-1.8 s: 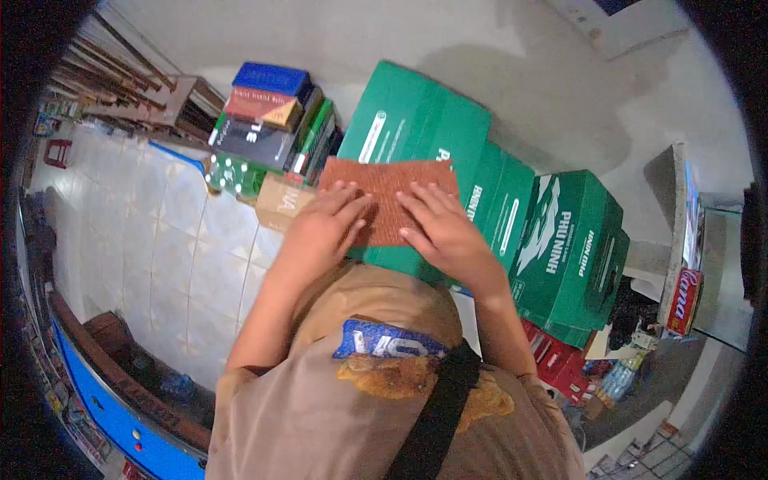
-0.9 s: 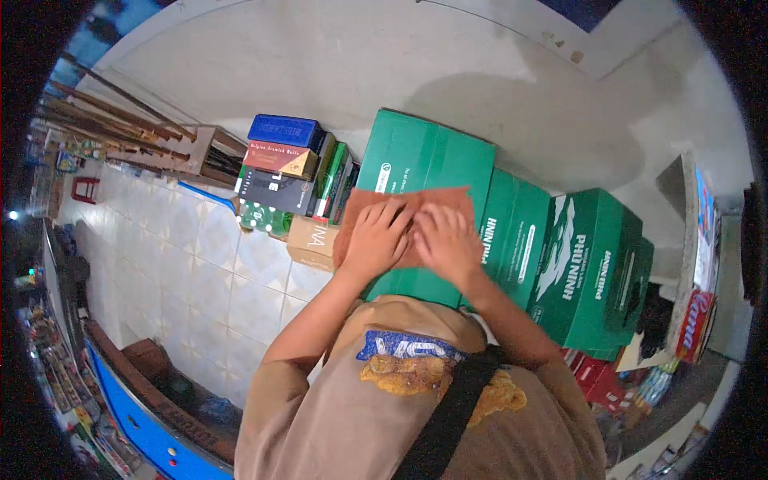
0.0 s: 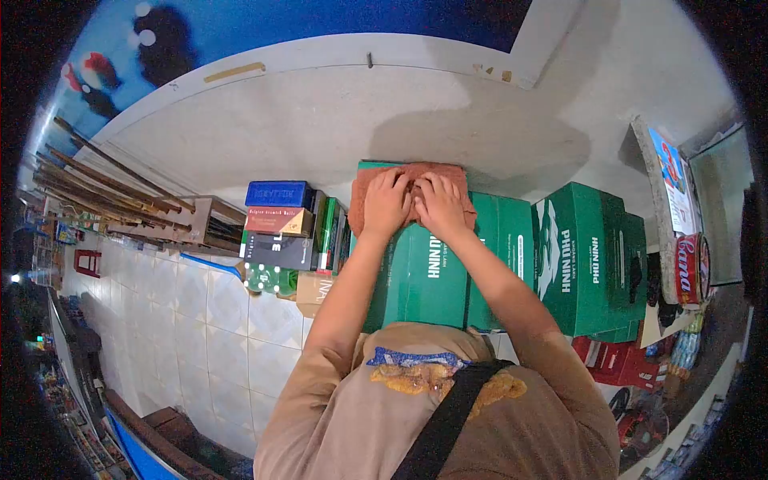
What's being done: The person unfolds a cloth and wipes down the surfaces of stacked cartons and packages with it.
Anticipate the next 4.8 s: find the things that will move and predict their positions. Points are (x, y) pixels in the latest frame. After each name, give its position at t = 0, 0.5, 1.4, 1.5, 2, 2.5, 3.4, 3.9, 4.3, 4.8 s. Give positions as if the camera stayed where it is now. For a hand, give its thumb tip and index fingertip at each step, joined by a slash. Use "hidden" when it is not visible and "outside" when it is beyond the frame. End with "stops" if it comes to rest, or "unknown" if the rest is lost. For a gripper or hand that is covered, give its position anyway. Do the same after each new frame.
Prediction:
rust-brown cloth: (412, 196) (413, 203) (413, 227) (412, 236) (410, 275) (408, 211) (412, 260) stops
left hand: (408, 198)/(409, 177) (407, 207)/(410, 186) (411, 229)/(411, 216) (412, 237)/(412, 224) (413, 278)/(413, 264) (406, 211)/(409, 192) (409, 263)/(410, 236) stops
right hand: (418, 205)/(419, 185) (419, 209)/(421, 190) (422, 231)/(428, 219) (422, 239)/(429, 228) (418, 279)/(425, 270) (412, 214)/(418, 201) unknown

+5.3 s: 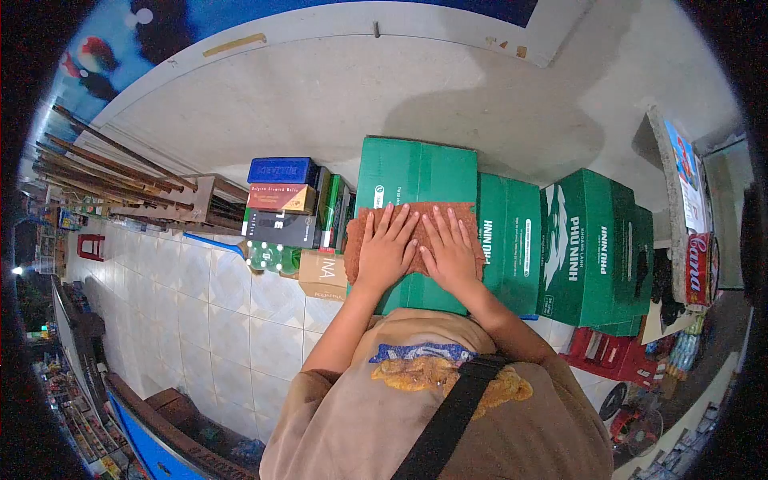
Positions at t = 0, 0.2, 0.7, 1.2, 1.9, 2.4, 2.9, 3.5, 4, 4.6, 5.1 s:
rust-brown cloth: (415, 238) (415, 237) (414, 234) (411, 268) (418, 254) (407, 252) (420, 193) (406, 199) (385, 258) (372, 220) (370, 164)

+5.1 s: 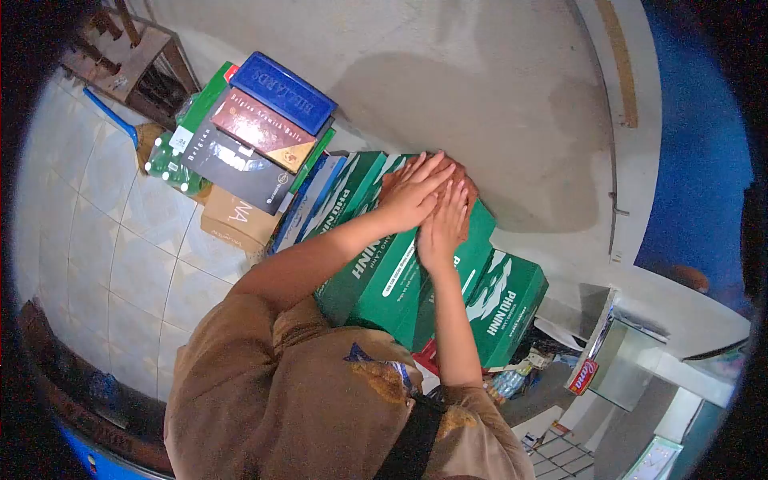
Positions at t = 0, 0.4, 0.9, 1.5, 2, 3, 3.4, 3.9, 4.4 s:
rust-brown cloth: (432, 190) (438, 192) (416, 271) (447, 255) (426, 300) (448, 270) (442, 276) stops
left hand: (430, 196)/(452, 168) (430, 189)/(447, 162) (398, 273)/(413, 241) (518, 443)/(537, 420) outside (528, 389)/(538, 385) (439, 282)/(455, 256) unknown
right hand: (428, 207)/(450, 181) (429, 202)/(452, 174) (397, 294)/(419, 263) (442, 274)/(466, 250) (423, 320)/(439, 294) (438, 285)/(460, 262) (430, 294)/(453, 269) (431, 296)/(461, 268) (464, 284)/(487, 259)

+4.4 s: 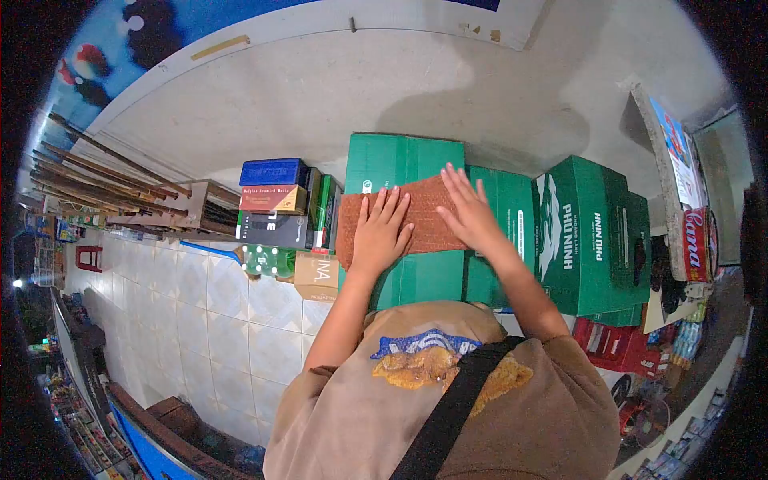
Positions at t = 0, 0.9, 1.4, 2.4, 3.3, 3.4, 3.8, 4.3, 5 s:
rust-brown cloth: (410, 220) (406, 232) (402, 234) (402, 236) (410, 283) (403, 303) (419, 262) (402, 219) (401, 236)
left hand: (410, 226)/(407, 193) (395, 241)/(396, 212) (353, 231)/(359, 204) (344, 230)/(346, 221) (332, 318)/(333, 308) (317, 325)/(319, 314) (321, 182)/(320, 170) (344, 181)/(342, 176) (331, 237)/(335, 224)
right hand: (438, 213)/(440, 175) (431, 243)/(425, 208) (462, 209)/(457, 195) (473, 213)/(476, 207) (521, 317)/(520, 311) (531, 331)/(534, 322) (546, 212)/(548, 204) (475, 204)/(476, 196) (458, 271)/(458, 261)

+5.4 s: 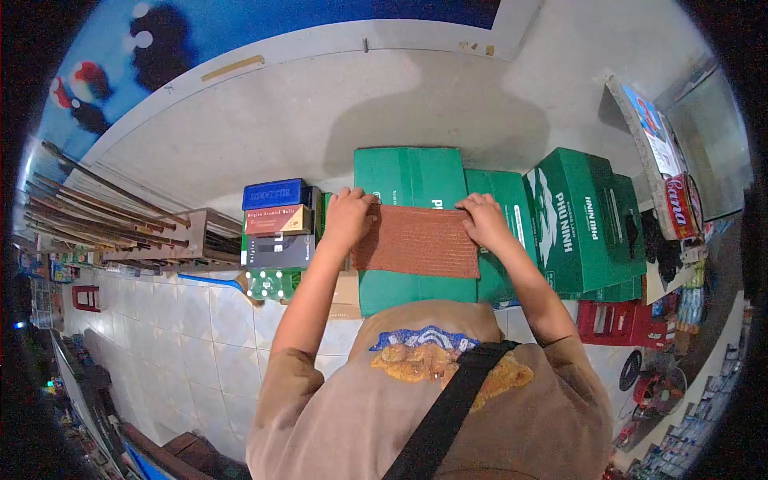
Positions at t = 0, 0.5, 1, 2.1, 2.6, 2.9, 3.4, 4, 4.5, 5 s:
rust-brown cloth: (415, 240) (417, 233) (423, 262) (423, 257) (419, 234) (422, 234) (422, 236) (421, 225) (421, 231) (428, 222)
left hand: (369, 217)/(373, 199) (364, 240)/(366, 226) (411, 252)/(408, 223) (414, 255)/(417, 227) (405, 245)/(407, 218) (410, 254)/(409, 227) (415, 254)/(413, 232) (414, 239)/(411, 223) (410, 247)/(410, 229) (384, 217)/(387, 207)
right hand: (465, 220)/(460, 207) (471, 252)/(466, 241) (436, 260)/(434, 226) (435, 248)/(432, 216) (443, 248)/(432, 219) (450, 249)/(427, 222) (438, 258)/(428, 235) (432, 242)/(426, 224) (439, 248)/(429, 230) (475, 203)/(473, 194)

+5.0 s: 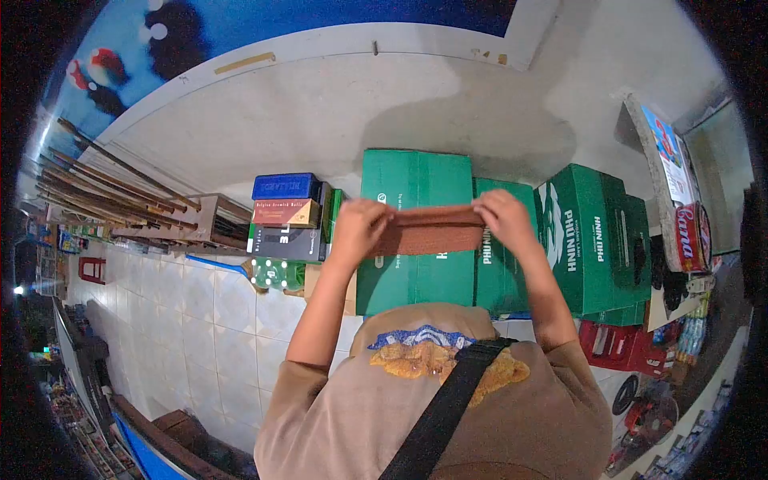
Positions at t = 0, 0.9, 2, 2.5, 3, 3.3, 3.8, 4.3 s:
rust-brown cloth: (430, 229) (416, 245) (420, 177) (421, 204) (416, 285) (418, 291) (421, 210) (420, 180)
left hand: (386, 220)/(390, 210) (412, 254)/(408, 223) (417, 179)/(417, 154) (419, 207)/(420, 180) (415, 295)/(415, 265) (415, 303)/(413, 273) (414, 209)/(411, 180) (414, 175)/(411, 150)
right hand: (479, 214)/(478, 204) (419, 257)/(420, 222) (423, 181)/(426, 153) (424, 209)/(430, 179) (421, 297)/(423, 263) (419, 305)/(421, 271) (418, 211)/(419, 181) (419, 176)/(421, 151)

